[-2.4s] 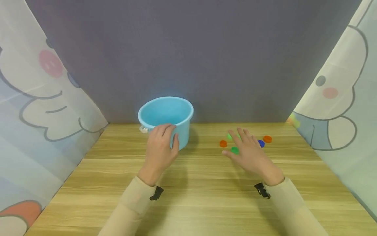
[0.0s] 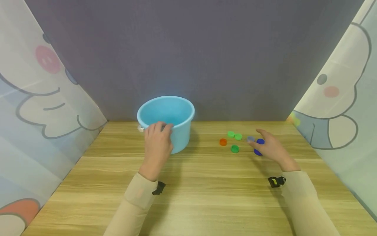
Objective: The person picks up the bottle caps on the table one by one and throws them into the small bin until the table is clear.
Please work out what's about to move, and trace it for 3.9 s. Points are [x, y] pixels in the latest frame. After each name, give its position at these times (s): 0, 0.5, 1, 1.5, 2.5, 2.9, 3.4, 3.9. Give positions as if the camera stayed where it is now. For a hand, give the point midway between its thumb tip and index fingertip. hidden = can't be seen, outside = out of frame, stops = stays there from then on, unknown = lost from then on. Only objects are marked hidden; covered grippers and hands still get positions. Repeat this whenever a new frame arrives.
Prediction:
light blue plastic bucket: [167, 123] [167, 124] [169, 124] [171, 125] [172, 124] [172, 125] [174, 126] [177, 126]
right hand: [255, 136] [257, 142] [256, 146] [257, 149] [259, 154] [259, 155] [259, 153] [256, 151]

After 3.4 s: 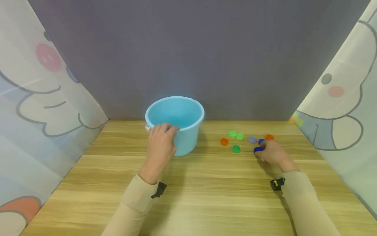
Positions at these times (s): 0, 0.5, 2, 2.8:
light blue plastic bucket: [175, 125] [177, 126] [182, 128] [185, 129]
dark blue bottle cap: [259, 150] [257, 149] [253, 143] [251, 139]
right hand: [261, 153] [258, 152] [254, 145] [252, 140]

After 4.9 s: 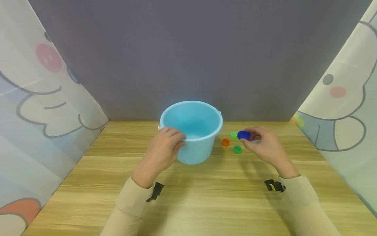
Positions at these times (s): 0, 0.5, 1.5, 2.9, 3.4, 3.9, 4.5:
dark blue bottle cap: [244, 135] [240, 131] [234, 125] [214, 121] [212, 121] hidden hidden
right hand: [245, 137] [241, 133] [234, 128] [214, 122] [212, 122] [213, 122] [217, 121]

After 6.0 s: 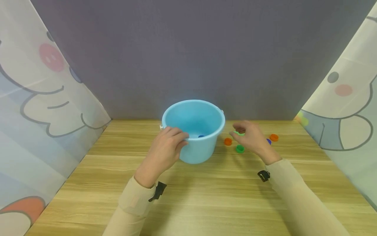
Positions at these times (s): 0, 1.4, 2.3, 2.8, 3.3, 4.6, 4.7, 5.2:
dark green bottle cap: [240, 149] [240, 149] [240, 148] [239, 146] [237, 143] [235, 133] [235, 133] [234, 129]
right hand: [234, 130] [242, 144] [241, 152] [239, 149] [238, 145] [235, 135] [235, 134] [236, 130]

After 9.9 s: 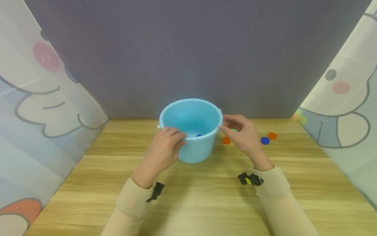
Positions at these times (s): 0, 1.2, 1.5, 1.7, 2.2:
right hand: [222, 122] [226, 121] [228, 121] [229, 121] [231, 122]

